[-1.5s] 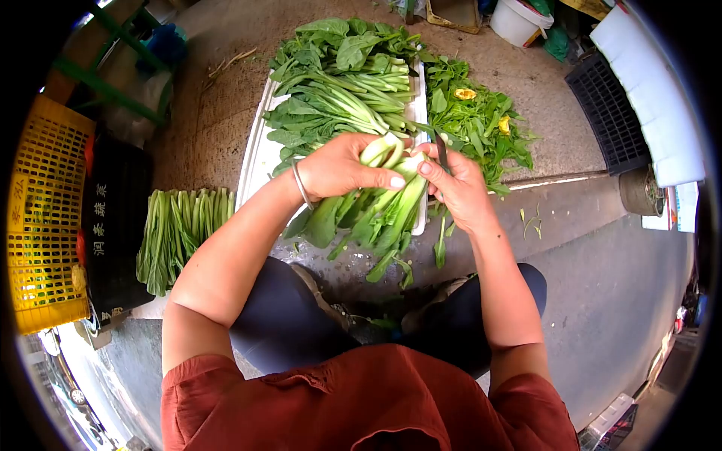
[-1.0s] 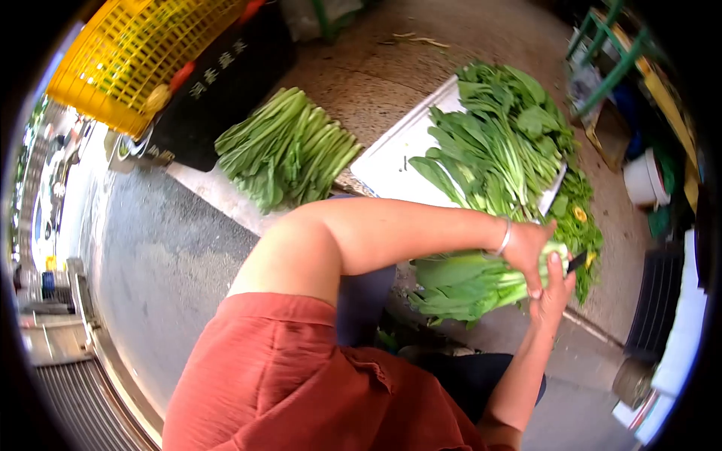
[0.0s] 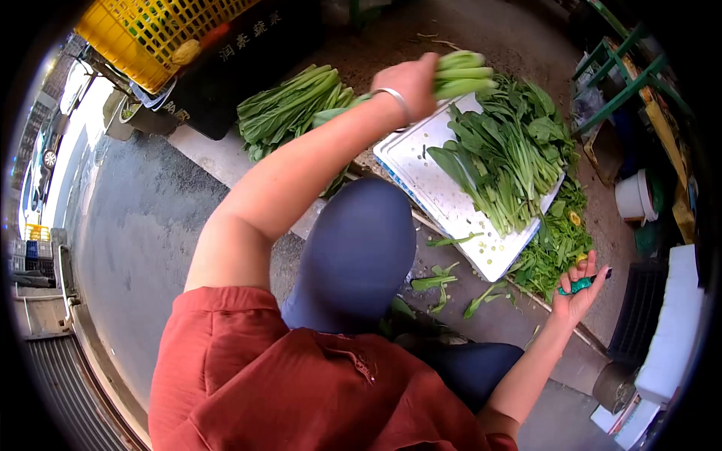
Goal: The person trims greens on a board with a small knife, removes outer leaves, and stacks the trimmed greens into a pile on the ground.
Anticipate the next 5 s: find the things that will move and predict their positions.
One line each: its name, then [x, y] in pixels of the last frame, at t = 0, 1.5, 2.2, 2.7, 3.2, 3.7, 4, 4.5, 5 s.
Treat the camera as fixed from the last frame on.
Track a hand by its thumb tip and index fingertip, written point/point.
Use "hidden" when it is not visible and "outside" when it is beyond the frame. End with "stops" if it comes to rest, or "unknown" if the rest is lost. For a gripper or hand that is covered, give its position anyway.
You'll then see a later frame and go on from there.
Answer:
small knife with green handle: [584, 283] [582, 280] [579, 259] [567, 264] [549, 265] [562, 226] [568, 202] [587, 243] [535, 275]
bunch of leafy greens: hidden [529, 176] [545, 234] [536, 226] [531, 174] [450, 101] [460, 107] [524, 192] [481, 152]
left hand: [429, 98]/[431, 67] [523, 174]/[537, 171] [575, 253]/[569, 239] [565, 245]/[558, 231] [568, 199]/[561, 180] [494, 115]/[494, 102] [507, 129]/[511, 116] [557, 208]/[557, 202] [502, 166]/[505, 151]
right hand: [607, 268]/[592, 250] [596, 265]/[583, 254] [590, 258]/[586, 233] [579, 252]/[576, 229] [566, 250]/[557, 241] [548, 186]/[543, 191] [557, 189]/[558, 191] [569, 232]/[577, 223] [549, 249]/[545, 250]

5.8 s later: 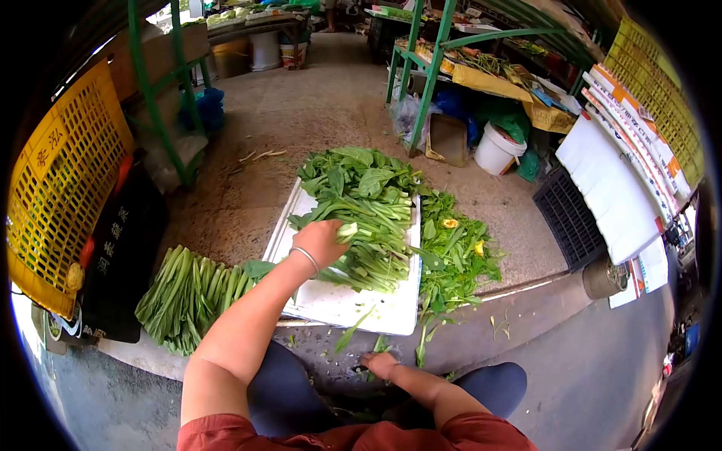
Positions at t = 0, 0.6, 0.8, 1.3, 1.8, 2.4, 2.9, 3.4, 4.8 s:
small knife with green handle: [361, 368] [436, 290] [441, 287] [435, 300] [430, 308] [439, 279] [387, 209] [391, 212] [421, 252]
bunch of leafy greens: [305, 250] [357, 309] [364, 310] [365, 310] [357, 309] [316, 329] [287, 271] [287, 263] [351, 294]
left hand: [346, 246]/[336, 232] [405, 304]/[402, 291] [411, 302]/[408, 288] [411, 298]/[410, 289] [406, 296]/[407, 285] [357, 337]/[354, 317] [321, 256]/[313, 244] [326, 255]/[318, 242] [384, 280]/[382, 270]
right hand: [371, 365]/[363, 362] [415, 291]/[416, 286] [421, 291]/[420, 285] [440, 286]/[423, 279] [427, 288]/[414, 275] [427, 268]/[424, 269] [384, 211]/[381, 206] [378, 213]/[380, 210] [416, 248]/[410, 247]

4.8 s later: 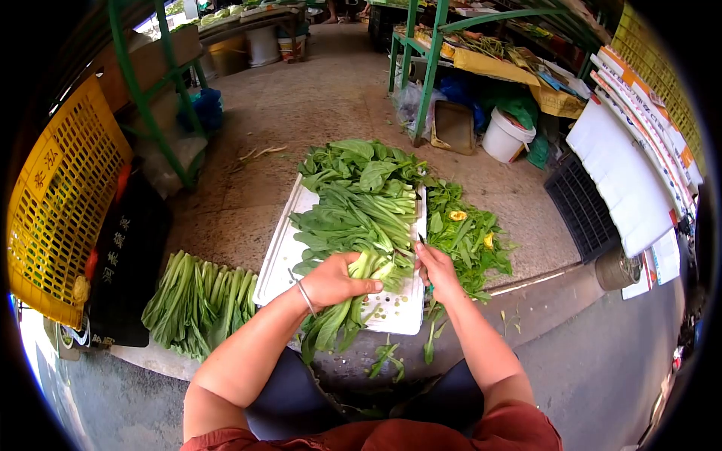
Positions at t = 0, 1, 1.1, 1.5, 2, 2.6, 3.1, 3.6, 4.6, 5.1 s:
small knife with green handle: [424, 250] [419, 231] [420, 227] [442, 221] [423, 234] [427, 257] [409, 218] [367, 234] [426, 248] [440, 267]
bunch of leafy greens: [347, 300] [308, 271] [310, 268] [319, 258] [360, 268] [347, 275] [314, 269] [315, 281] [362, 289] [374, 294]
left hand: [381, 286]/[380, 274] [337, 256]/[327, 244] [334, 255]/[324, 241] [350, 252]/[345, 237] [386, 260]/[378, 241] [376, 257]/[370, 237] [336, 236]/[327, 223] [339, 263]/[331, 237] [379, 303]/[386, 279] [400, 291]/[404, 267]
right hand: [418, 246]/[413, 245] [404, 234]/[407, 230] [405, 228]/[408, 223] [424, 219]/[424, 215] [413, 240]/[401, 237] [423, 232]/[410, 230] [390, 226]/[388, 226] [355, 231]/[349, 238] [402, 263]/[402, 258] [439, 254]/[419, 251]

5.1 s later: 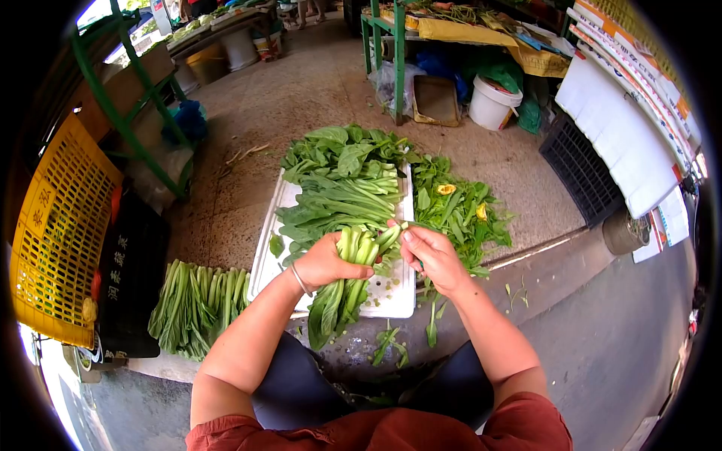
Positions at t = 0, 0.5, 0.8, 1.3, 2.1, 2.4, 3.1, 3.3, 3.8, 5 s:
small knife with green handle: [412, 246] [408, 230] [406, 208] [387, 218] [435, 200] [420, 208] [418, 231] [420, 234] [435, 230] [398, 243]
bunch of leafy greens: [345, 280] [334, 279] [325, 279] [345, 284] [379, 260] [364, 255] [168, 306] [170, 317] [207, 309] hidden
left hand: [371, 275]/[376, 249] [360, 275]/[365, 250] [351, 270]/[353, 247] [369, 267]/[372, 229] [392, 281]/[364, 218] [370, 268]/[362, 232] [175, 309]/[160, 289] [180, 332]/[161, 310] [237, 300]/[211, 287] [376, 235]/[375, 245]
right hand: [407, 232]/[389, 231] [393, 225]/[384, 223] [394, 215]/[385, 220] [357, 237]/[368, 230] [405, 201]/[401, 195] [398, 199]/[395, 187] [406, 211]/[397, 207] [404, 220]/[401, 216] [415, 222]/[418, 218] [397, 221]/[379, 222]

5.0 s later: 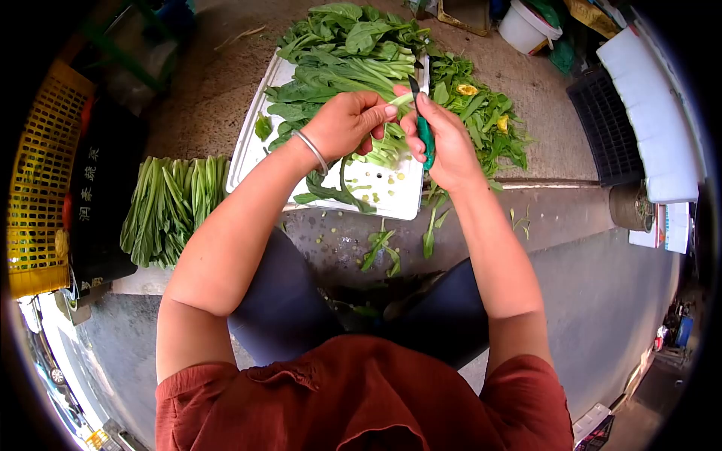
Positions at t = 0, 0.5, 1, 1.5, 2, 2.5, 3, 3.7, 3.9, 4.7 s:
small knife with green handle: [421, 124] [418, 130] [398, 93] [405, 111] hidden hidden hidden [424, 89] [415, 69] [439, 112]
bunch of leafy greens: [355, 141] [300, 94] [297, 102] [334, 109] [297, 126] [319, 135] [327, 134] [302, 103] [340, 97] [304, 116]
left hand: [394, 109]/[390, 124] [322, 67]/[327, 76] [311, 93]/[322, 77] [372, 95]/[370, 98] [332, 93]/[326, 96] [354, 98]/[350, 99] [360, 104]/[358, 102] [335, 89]/[328, 85] [376, 87]/[375, 67] [336, 68]/[331, 79]
right hand: [425, 96]/[399, 96] [408, 86]/[402, 92] [373, 99]/[384, 100] [397, 79]/[377, 82] [365, 105]/[373, 110] [366, 97]/[368, 100] [385, 92]/[373, 88] [400, 93]/[405, 86] [388, 87]/[389, 73] [444, 80]/[438, 89]

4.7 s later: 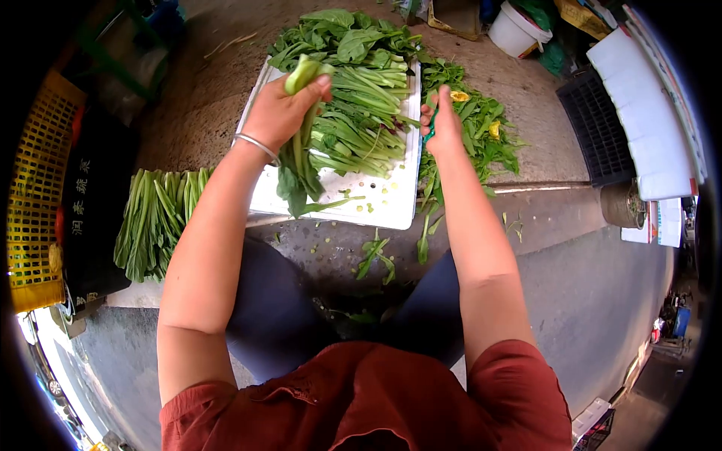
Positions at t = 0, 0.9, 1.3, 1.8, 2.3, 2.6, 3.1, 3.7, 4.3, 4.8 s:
small knife with green handle: [432, 121] [408, 49] [432, 70] [471, 104] [414, 121] [449, 146] [423, 134] [417, 151] [458, 151] [429, 100]
bunch of leafy greens: [299, 130] [282, 94] [333, 119] [350, 137] [349, 140] [349, 151] [345, 157] [346, 172] [353, 186] [351, 188]
left hand: [332, 81]/[326, 91] [311, 90]/[305, 61] [383, 135]/[369, 76] [384, 141]/[367, 82] [385, 149]/[376, 93] [380, 160]/[374, 101] [377, 164]/[374, 110] [371, 193]/[388, 142] [387, 181]/[403, 136] [394, 160]/[400, 129]
right hand: [438, 89]/[431, 97] [374, 56]/[383, 43] [379, 88]/[386, 75] [446, 111]/[435, 89] [422, 137]/[417, 94] [441, 117]/[422, 104] [428, 144]/[405, 113] [426, 167]/[400, 121] [440, 114]/[427, 98] [402, 101]/[394, 106]

